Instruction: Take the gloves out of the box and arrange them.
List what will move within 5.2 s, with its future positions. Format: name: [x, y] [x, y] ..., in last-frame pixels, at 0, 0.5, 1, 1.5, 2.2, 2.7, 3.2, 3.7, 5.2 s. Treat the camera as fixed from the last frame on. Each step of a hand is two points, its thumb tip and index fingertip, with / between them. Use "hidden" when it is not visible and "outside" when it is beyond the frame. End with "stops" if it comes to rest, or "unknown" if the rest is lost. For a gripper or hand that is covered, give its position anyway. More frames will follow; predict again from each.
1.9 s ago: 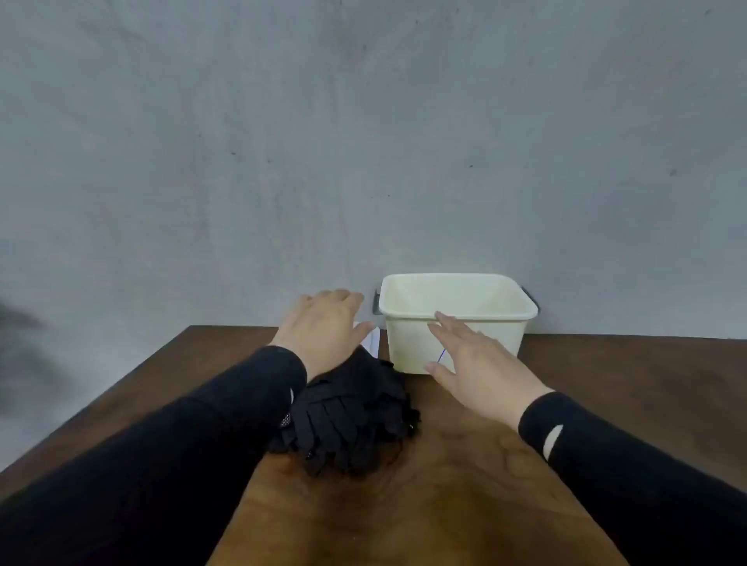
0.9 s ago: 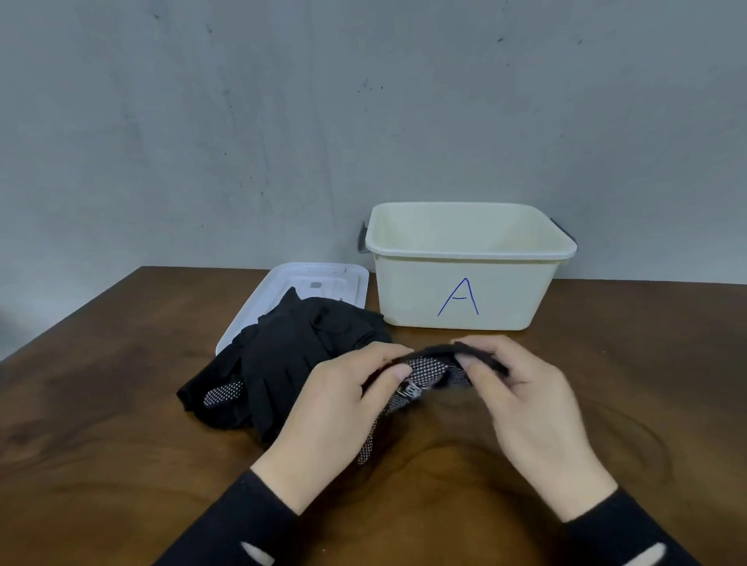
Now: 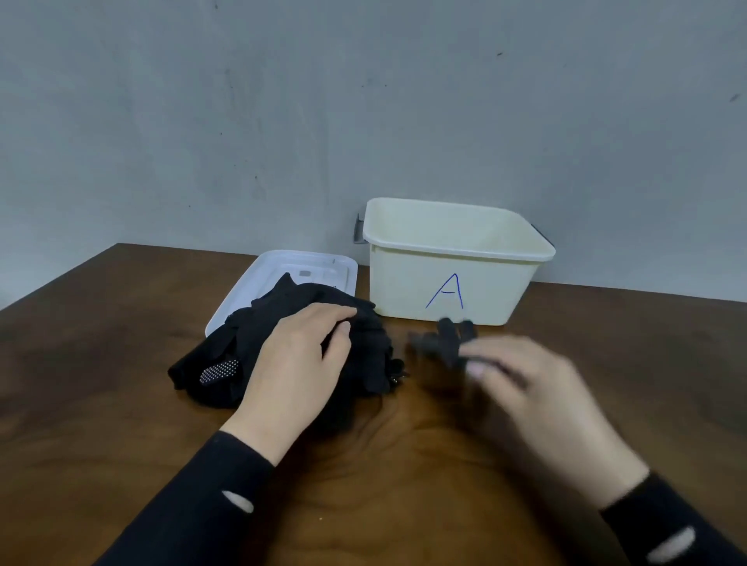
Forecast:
black dotted work glove: [449, 348] [465, 398] stops
black dotted work glove: [268, 313] [312, 342] [299, 330] [351, 322] [622, 362] [601, 330] [587, 394] stops
black dotted work glove: hidden hidden hidden hidden [320, 318] [320, 318] [320, 318] [333, 319] [447, 363]
left hand: [343, 324]/[355, 306] [290, 308]/[292, 291] [273, 305]/[279, 296] [324, 289]/[330, 265] [453, 435]/[461, 411] [456, 443]/[459, 416] [459, 432]/[463, 413] [341, 344]/[335, 318] [421, 363]/[429, 346]
right hand: [469, 366]/[458, 360] [430, 407]/[435, 426] [432, 407]/[448, 433] [461, 363]/[446, 370] [592, 305]/[592, 323] [604, 358]/[593, 350] [539, 416]/[526, 428] [451, 401]/[444, 418] [492, 348]/[475, 351]

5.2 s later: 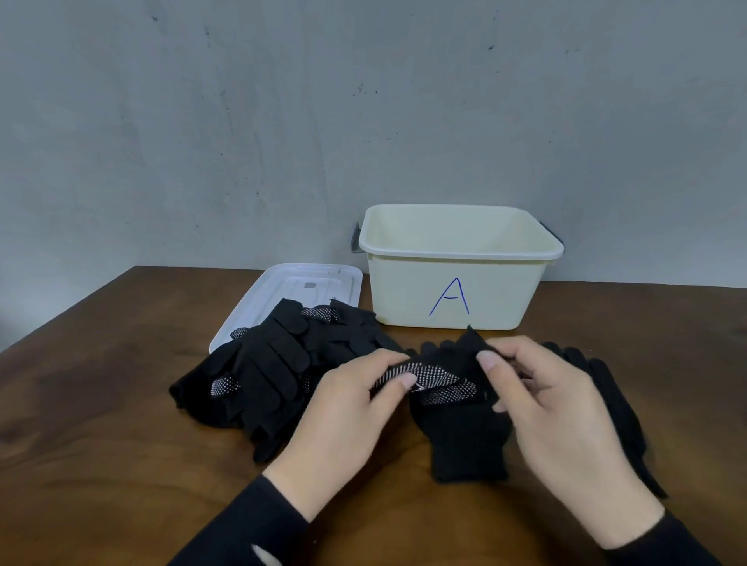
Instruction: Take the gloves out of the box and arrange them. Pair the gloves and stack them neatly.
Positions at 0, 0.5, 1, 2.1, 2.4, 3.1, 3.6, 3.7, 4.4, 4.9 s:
black dotted work glove: [441, 373] [488, 339] [460, 282] [448, 397] [458, 400] stops
black dotted work glove: [266, 368] [266, 368] [266, 368] [266, 368] [266, 368] [279, 336] [284, 311] [327, 328] [424, 400] [497, 375]
left hand: [415, 375]/[423, 356] [366, 343]/[381, 346] [349, 336]/[366, 334] [440, 449]/[457, 425] [427, 440]/[456, 434] [282, 330]/[270, 337] [285, 309]/[291, 285] [333, 327]/[346, 306] [383, 357]/[402, 364] [367, 335]/[403, 353]
right hand: [486, 356]/[469, 360] [511, 260]/[518, 289] [496, 253]/[489, 263] [462, 449]/[452, 448] [461, 457]/[453, 461] [456, 446]/[451, 455] [456, 411]/[444, 395] [437, 413]/[437, 359] [483, 372]/[447, 357] [546, 336]/[530, 344]

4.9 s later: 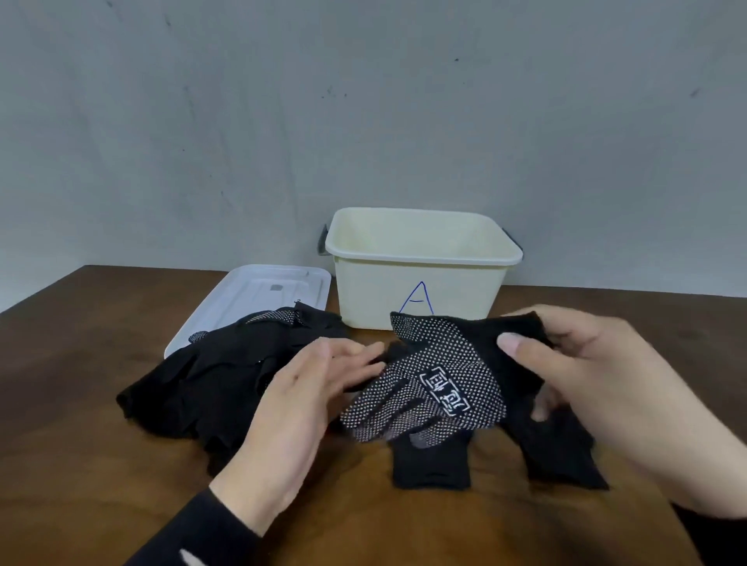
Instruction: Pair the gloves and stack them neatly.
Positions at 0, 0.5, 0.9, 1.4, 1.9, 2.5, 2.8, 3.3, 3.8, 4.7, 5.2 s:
black dotted work glove: [449, 379] [547, 331] [528, 396] [546, 413] [517, 403] stops
black dotted work glove: [233, 368] [233, 368] [233, 368] [233, 368] [233, 368] [247, 353] [243, 350] [371, 413] [377, 413] [504, 331] [543, 304]
left hand: [328, 340]/[366, 357] [418, 460]/[430, 440] [417, 465]/[426, 446] [417, 469]/[426, 449] [415, 450]/[426, 436] [247, 362]/[256, 329] [225, 328]/[239, 330] [378, 413]/[386, 393] [338, 353]/[348, 372] [325, 356]/[335, 371] [333, 364]/[344, 375]
right hand: [500, 340]/[484, 348] [571, 267]/[573, 273] [575, 442]/[545, 416] [568, 479]/[559, 464] [473, 421]/[456, 420] [412, 414]/[401, 427] [411, 414]/[401, 429] [356, 436]/[345, 385] [385, 400]/[368, 402] [510, 262]/[498, 265] [571, 299]/[560, 296]

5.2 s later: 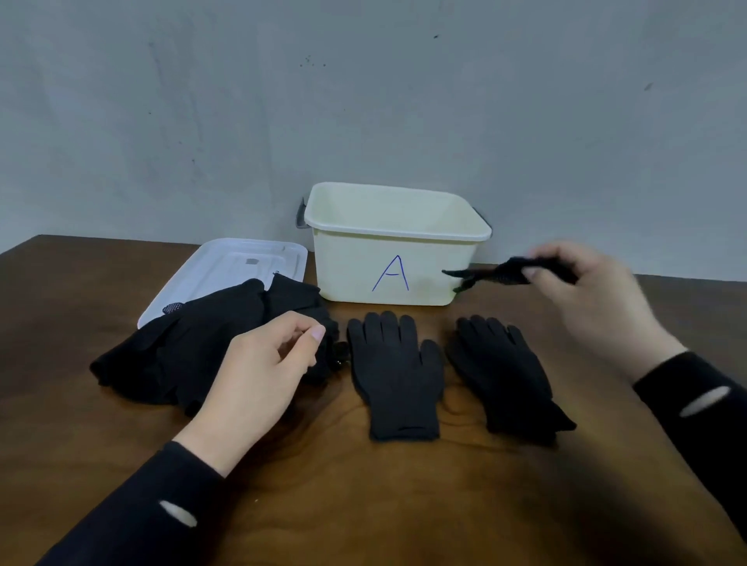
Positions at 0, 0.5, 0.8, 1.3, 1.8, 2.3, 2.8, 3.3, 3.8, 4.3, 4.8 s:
black dotted work glove: [508, 272] [502, 359] stops
black dotted work glove: [208, 333] [208, 333] [208, 333] [208, 333] [220, 304] [254, 317] [338, 359] [398, 315] [378, 350] [385, 349] [385, 349]
left hand: [316, 327]/[325, 338] [318, 329]/[327, 344] [320, 331]/[330, 344] [335, 344]/[339, 349] [218, 316]/[208, 296] [216, 271]/[239, 285] [345, 349]/[345, 317] [298, 330]/[306, 320] [298, 329]/[305, 320] [259, 314]/[275, 302] [208, 314]/[196, 307]
right hand: [532, 269]/[523, 266] [542, 402]/[522, 382] [530, 420]/[514, 409] [383, 359]/[367, 361] [380, 363]/[366, 370] [377, 349]/[368, 333] [367, 354]/[356, 348] [423, 247]/[425, 261] [402, 390]/[390, 382] [387, 404]/[383, 410] [391, 395]/[381, 407]

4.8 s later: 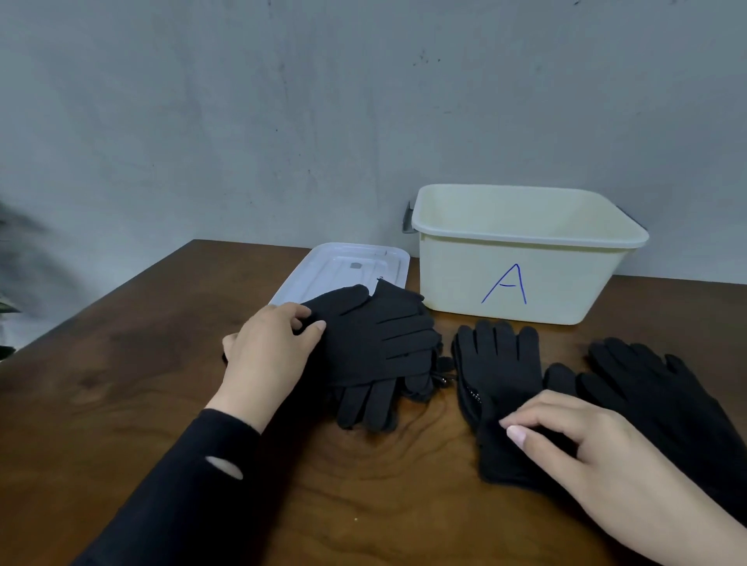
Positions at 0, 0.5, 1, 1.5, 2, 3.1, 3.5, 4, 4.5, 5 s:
black dotted work glove: [348, 341] [345, 339] [353, 339] [348, 331] [442, 354] [642, 363] [709, 278] [681, 405] [690, 407] [690, 407]
left hand: [317, 316]/[307, 309] [298, 318]/[303, 317] [307, 315]/[308, 313] [318, 289]/[301, 307] [444, 316]/[436, 312] [512, 366]/[524, 356] [545, 445]/[536, 388] [547, 446]/[543, 389] [546, 442]/[543, 391] [482, 356]/[488, 358]
right hand: [510, 432]/[497, 443] [515, 428]/[500, 438] [515, 427]/[502, 438] [514, 425]/[498, 432] [455, 454]/[482, 334] [687, 291]/[675, 314] outside [729, 455]/[687, 424] [737, 490]/[700, 479] [524, 392]/[510, 401]

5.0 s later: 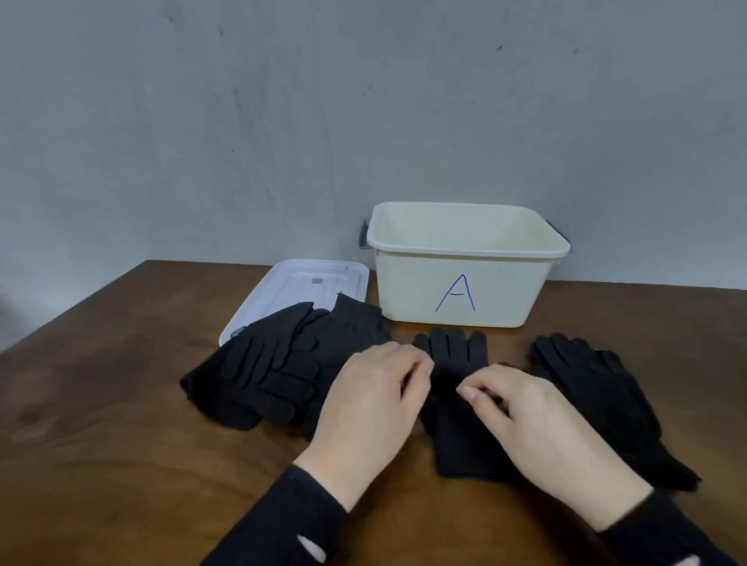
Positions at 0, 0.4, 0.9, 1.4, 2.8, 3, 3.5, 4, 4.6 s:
black dotted work glove: [344, 333] [350, 340] [409, 343] [437, 395] [580, 384] [588, 389] [583, 379] stops
black dotted work glove: [263, 344] [263, 344] [263, 344] [263, 344] [263, 344] [263, 344] [263, 344] [281, 323] [288, 328]
left hand: [429, 360]/[435, 362] [338, 317]/[322, 302] [376, 319]/[397, 305] [413, 357]/[437, 336] [457, 429]/[471, 398] [457, 429]/[473, 401] [425, 374]/[438, 360] [283, 325]/[280, 328] [232, 286]/[255, 289]
right hand: [467, 390]/[456, 399] [453, 395]/[442, 404] [475, 371]/[467, 331] [468, 391]/[445, 367] [624, 422]/[596, 404] [628, 448]/[598, 424] [473, 382]/[457, 388] [444, 402]/[434, 414] [444, 388]/[433, 378]

